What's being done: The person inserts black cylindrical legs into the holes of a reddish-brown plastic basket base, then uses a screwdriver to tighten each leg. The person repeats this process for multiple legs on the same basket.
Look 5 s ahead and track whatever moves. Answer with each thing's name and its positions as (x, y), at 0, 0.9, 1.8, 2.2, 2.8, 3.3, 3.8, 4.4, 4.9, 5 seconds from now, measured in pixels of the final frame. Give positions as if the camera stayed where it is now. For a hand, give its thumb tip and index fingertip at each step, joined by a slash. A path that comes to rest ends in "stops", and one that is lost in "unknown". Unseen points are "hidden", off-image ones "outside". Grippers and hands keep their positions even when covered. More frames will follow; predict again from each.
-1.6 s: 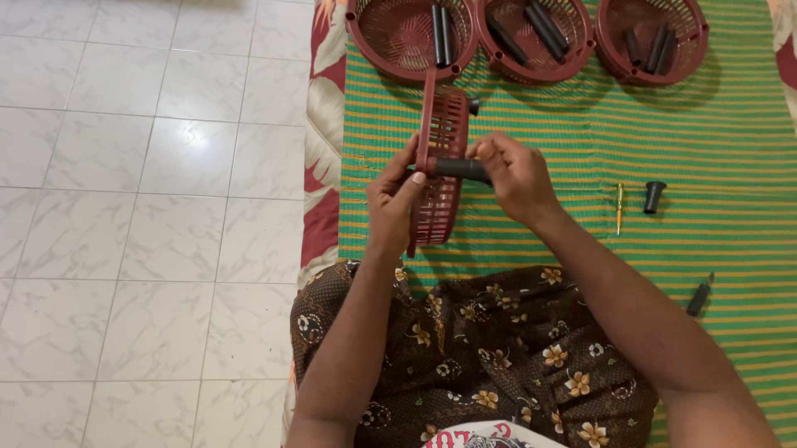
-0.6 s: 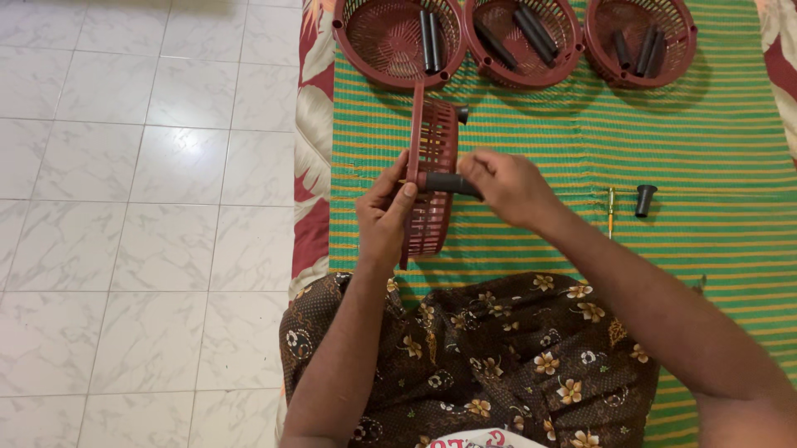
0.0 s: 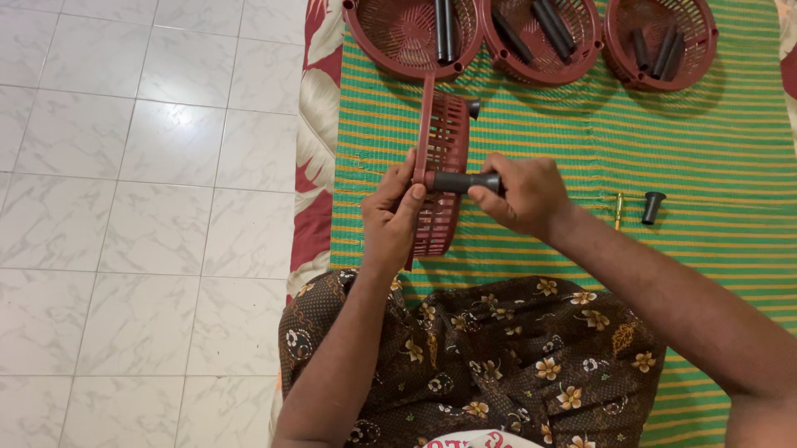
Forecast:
reddish-brown plastic basket: (440, 168) (439, 168) (435, 165) (427, 176) (503, 199) (465, 158) (458, 150) (449, 161) (454, 190) (457, 189)
black flared plastic leg: (466, 183) (465, 183) (460, 181) (445, 173) (426, 200) (437, 190) (437, 191) (427, 176) (424, 176) (431, 179)
yellow screwdriver: (619, 210) (619, 210) (619, 210) (619, 210) (619, 210) (619, 210) (619, 210) (631, 185) (579, 184) (545, 182)
left hand: (423, 185)/(413, 148) (423, 187)/(413, 150) (418, 182)/(409, 149) (408, 178)/(397, 142) (408, 182)/(422, 166) (408, 178)/(402, 149) (412, 191)/(396, 163) (390, 168)/(392, 164) (390, 165)/(401, 167) (397, 168)/(407, 169)
right hand: (471, 187)/(491, 183) (478, 171)/(492, 181) (474, 165)/(486, 198) (462, 210)/(473, 181) (423, 230)/(432, 181) (486, 216)/(500, 171) (595, 199)/(613, 189) (615, 195)/(640, 169) (582, 211)/(623, 193) (552, 217)/(590, 201)

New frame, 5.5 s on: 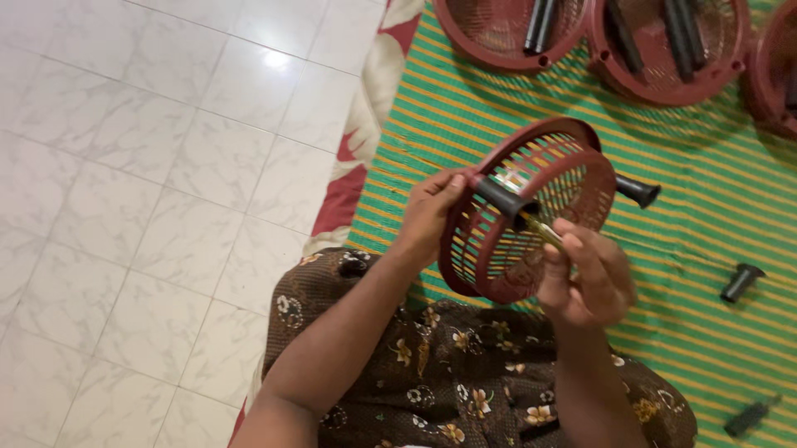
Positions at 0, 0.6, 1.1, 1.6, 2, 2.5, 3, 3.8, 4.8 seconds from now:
reddish-brown plastic basket: (528, 209) (530, 217) (533, 219) (535, 220) (537, 219) (544, 216) (544, 202) (549, 215) (541, 224)
black flared plastic leg: (506, 202) (523, 207) (524, 210) (556, 209) (568, 209) (560, 218) (490, 204) (521, 202) (528, 223)
yellow screwdriver: (545, 233) (543, 238) (550, 241) (591, 216) (607, 213) (628, 228) (657, 264) (554, 244) (576, 245)
left hand: (459, 176)/(475, 174) (474, 185)/(486, 183) (481, 194)/(488, 182) (487, 207)/(496, 188) (494, 219)/(506, 187) (501, 228)/(502, 180) (469, 185)/(481, 160) (483, 194)/(491, 171) (481, 197)/(493, 187)
right hand: (553, 243)/(569, 236) (534, 238)/(556, 225) (544, 243)/(564, 222) (603, 222)/(613, 213) (620, 216)/(625, 207) (688, 246)/(672, 226) (746, 288)/(751, 258) (552, 257)/(570, 253) (579, 250)/(590, 239)

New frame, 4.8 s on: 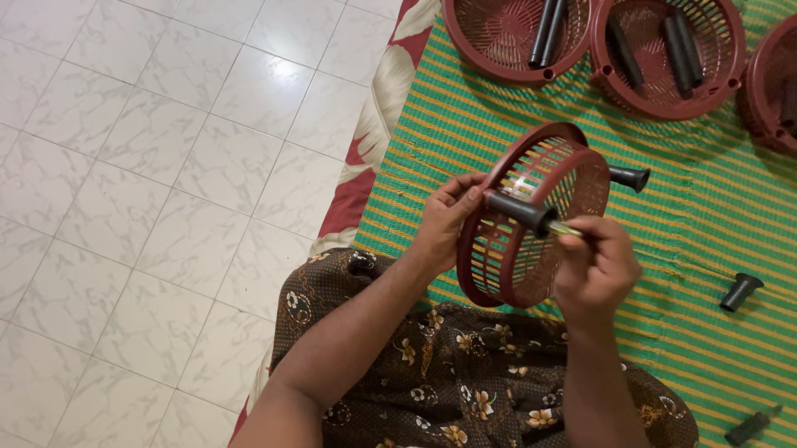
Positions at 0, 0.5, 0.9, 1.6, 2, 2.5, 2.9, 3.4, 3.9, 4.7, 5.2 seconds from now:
reddish-brown plastic basket: (533, 214) (518, 213) (503, 204) (519, 220) (475, 206) (489, 208) (498, 202) (498, 181) (514, 152) (518, 202) (504, 203)
black flared plastic leg: (521, 213) (471, 176) (440, 165) (448, 201) (394, 179) (419, 181) (450, 124) (483, 77) (511, 50) (607, 156) (575, 141)
black flared plastic leg: (740, 291) hidden hidden (703, 249) (709, 207) (557, 176) (585, 182) (570, 185) (566, 182) (575, 199) (579, 203)
yellow screwdriver: (564, 229) outside (743, 270) (729, 316) (721, 342) stops
left hand: (475, 187)/(487, 179) (445, 174)/(454, 169) (429, 160)/(424, 141) (540, 262)/(554, 247) (410, 224)/(403, 212) (443, 226)/(423, 219) (427, 220)/(440, 214) (494, 222)/(454, 185) (550, 243)/(515, 170) (488, 171)/(481, 159) (467, 178)/(467, 173)
right hand: (567, 234)/(577, 225) outside outside/(793, 260) (724, 262)/(725, 259) (690, 221)/(696, 221) (527, 221)/(550, 191) (566, 213)/(572, 201) (558, 212)/(560, 197) (561, 215)/(561, 202) (614, 231)/(607, 219) (598, 235)/(596, 216)

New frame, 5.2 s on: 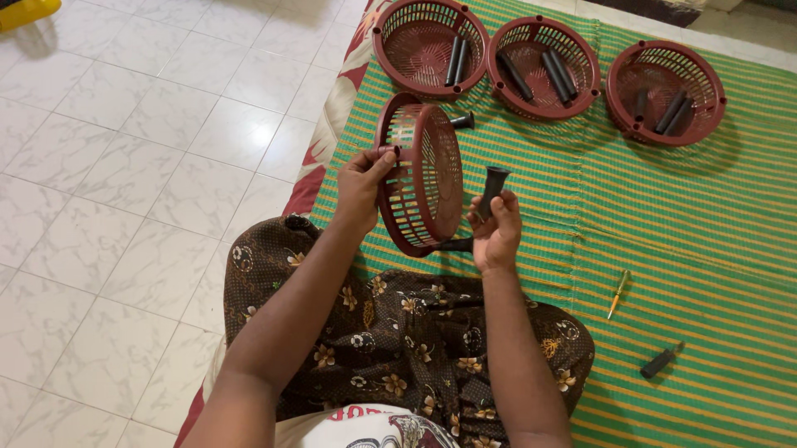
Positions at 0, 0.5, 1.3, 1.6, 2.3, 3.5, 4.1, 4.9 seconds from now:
black flared plastic leg: (462, 122) (479, 149) (479, 143) (496, 163) hidden hidden hidden hidden
black flared plastic leg: (492, 192) (483, 199) (484, 197) (486, 199) (468, 145) (493, 164) (480, 165) (457, 173)
left hand: (388, 154)/(390, 153) (401, 168)/(403, 168) (408, 160)/(402, 141) (414, 163)/(417, 143) (402, 161)/(411, 135) (437, 159)/(444, 137) (422, 162)/(430, 143) (421, 169)/(430, 153)
right hand: (498, 201)/(498, 191) (480, 206)/(480, 187) (485, 202)/(502, 183) (493, 201)/(501, 188) (478, 164)/(494, 140) (495, 179)/(514, 159) (487, 181)/(504, 158) (465, 188)/(480, 169)

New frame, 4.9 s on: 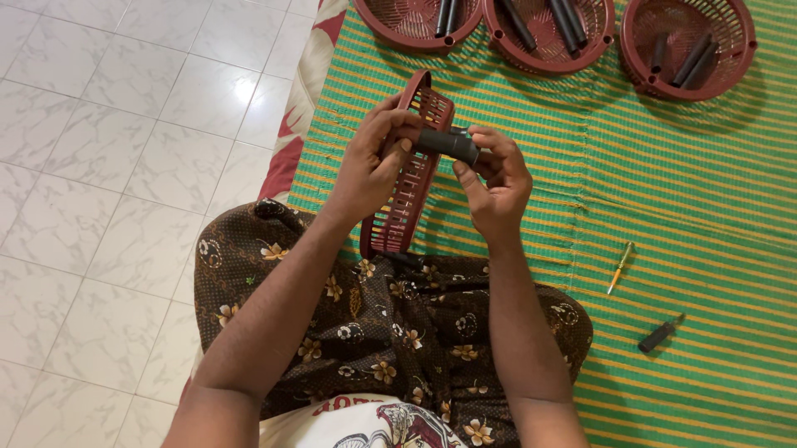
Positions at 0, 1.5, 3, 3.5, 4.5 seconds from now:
left hand: (405, 143)/(415, 124) (415, 156)/(423, 129) (413, 159)/(421, 134) (416, 163)/(423, 138) (412, 159)/(419, 133)
right hand: (457, 163)/(475, 141) (458, 176)/(480, 126) (465, 188)/(482, 138) (465, 176)/(476, 156) (444, 187)/(467, 146)

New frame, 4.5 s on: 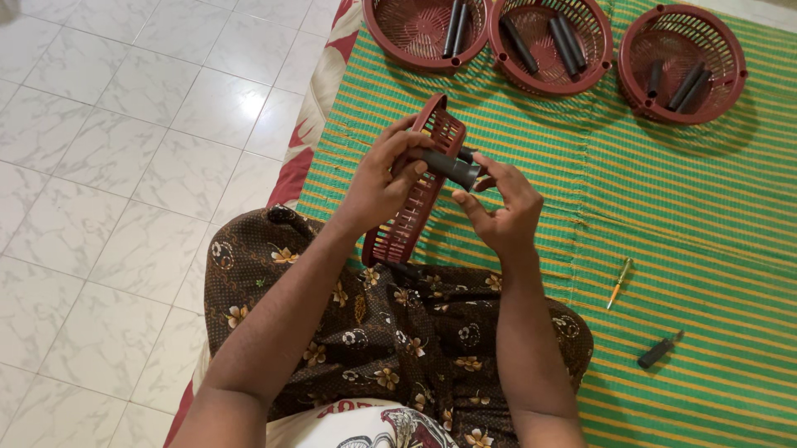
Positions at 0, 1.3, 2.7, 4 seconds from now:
reddish-brown plastic basket: (413, 182) (423, 183) (426, 186) (430, 185)
black flared plastic leg: (451, 168) (462, 176) (462, 181) (468, 184)
left hand: (423, 168)/(431, 144) (430, 175)/(440, 153) (442, 191)/(435, 123) (446, 189)/(439, 124)
right hand: (453, 196)/(476, 158) (459, 186)/(479, 174) (466, 180)/(479, 185) (473, 181)/(476, 170)

